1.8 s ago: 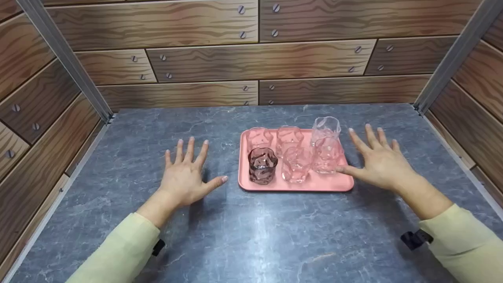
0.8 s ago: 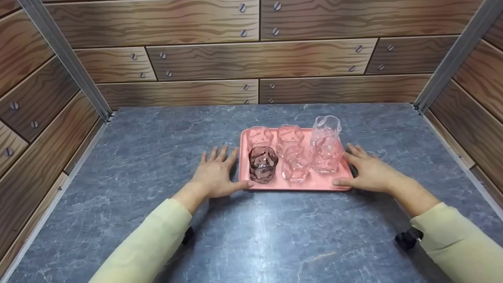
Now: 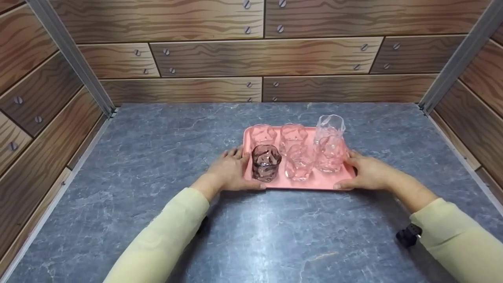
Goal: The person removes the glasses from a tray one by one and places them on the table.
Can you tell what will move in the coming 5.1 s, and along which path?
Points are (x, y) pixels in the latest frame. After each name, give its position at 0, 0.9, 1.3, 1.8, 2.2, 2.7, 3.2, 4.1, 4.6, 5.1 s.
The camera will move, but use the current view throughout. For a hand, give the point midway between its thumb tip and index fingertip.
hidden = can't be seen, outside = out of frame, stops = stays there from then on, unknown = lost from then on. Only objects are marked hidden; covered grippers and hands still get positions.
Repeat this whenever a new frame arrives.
pink plastic tray: (299, 157) (298, 157) (296, 162) (292, 169) (289, 178) (288, 182) stops
dark smoky glass: (266, 163) (265, 163) (262, 167) (258, 177) (254, 186) (252, 191) stops
pink-tinted glass: (264, 138) (263, 138) (261, 142) (256, 150) (252, 158) (250, 163) stops
clear glass: (299, 162) (299, 162) (297, 167) (294, 176) (291, 185) (290, 190) stops
pink-tinted glass: (294, 138) (293, 137) (291, 142) (288, 149) (284, 157) (282, 161) stops
clear glass: (331, 153) (330, 153) (330, 158) (327, 166) (324, 174) (323, 178) stops
tall clear glass: (330, 130) (330, 131) (329, 134) (326, 141) (323, 147) (321, 150) stops
right hand: (341, 173) (341, 172) (339, 178) (337, 188) (336, 195) (335, 199) stops

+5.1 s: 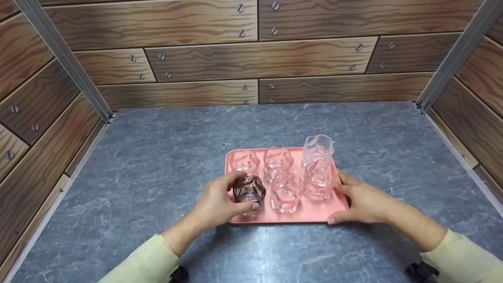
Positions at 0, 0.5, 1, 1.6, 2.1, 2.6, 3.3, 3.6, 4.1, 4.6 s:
dark smoky glass: (249, 195) (250, 196) (244, 192) (207, 147) (202, 126) (204, 127) (208, 134) stops
left hand: (261, 192) (260, 192) (253, 186) (218, 143) (212, 121) (211, 124) (216, 129) (216, 130) (215, 127) (241, 145)

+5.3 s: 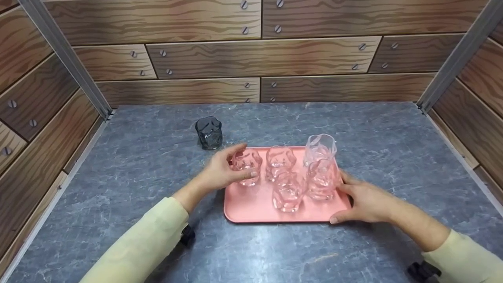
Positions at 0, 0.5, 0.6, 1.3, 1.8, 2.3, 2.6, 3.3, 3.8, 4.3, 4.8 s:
pink-tinted glass: (247, 167) (246, 167) (247, 167) (240, 165) (195, 147) (153, 128) (148, 120) (169, 131) (176, 136) (181, 136) (181, 136)
left hand: (258, 162) (258, 162) (258, 162) (251, 160) (207, 142) (166, 122) (159, 115) (178, 125) (184, 131) (189, 132) (190, 131)

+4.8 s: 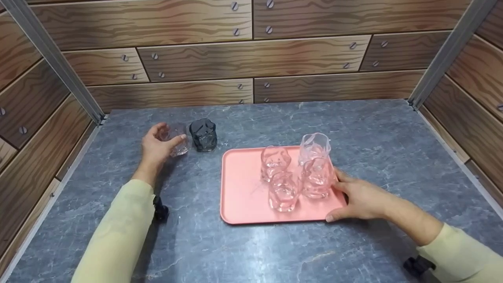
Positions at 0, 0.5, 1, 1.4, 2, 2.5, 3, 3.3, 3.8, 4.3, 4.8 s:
clear glass: (284, 191) (284, 191) (284, 191) (284, 191) (284, 191) (284, 190) (284, 190) (284, 190) (283, 191) (261, 181) (222, 158)
left hand: (184, 134) (179, 130) (216, 138) (262, 167) (290, 186) (294, 187) (298, 186) (298, 186) (295, 186) (277, 174) (236, 152)

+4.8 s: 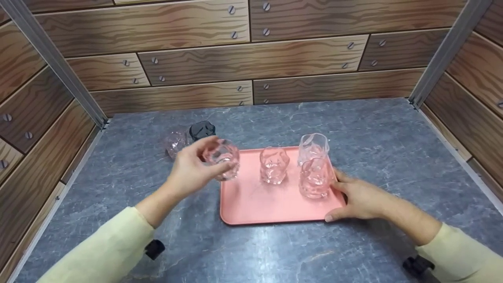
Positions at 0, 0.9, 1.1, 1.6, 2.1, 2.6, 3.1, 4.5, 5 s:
clear glass: (222, 160) (202, 152) (203, 152) (203, 158) stops
left hand: (234, 154) (213, 146) (214, 147) (215, 151) (215, 153) (214, 154) (214, 154) (280, 152) (286, 158)

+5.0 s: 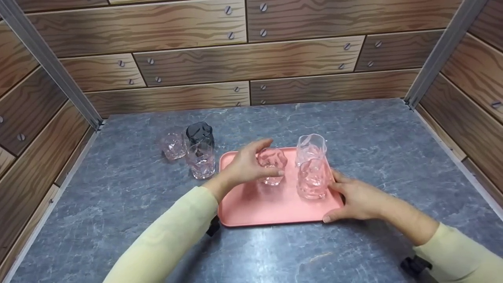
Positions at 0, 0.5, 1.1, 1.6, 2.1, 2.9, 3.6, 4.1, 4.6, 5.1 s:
pink-tinted glass: (272, 167) (272, 167) (273, 168) (263, 159) (222, 140) (172, 140) (158, 152) (159, 162) (162, 168) (164, 167)
left hand: (284, 159) (285, 161) (286, 162) (278, 154) (238, 135) (188, 134) (173, 146) (173, 155) (177, 161) (178, 161)

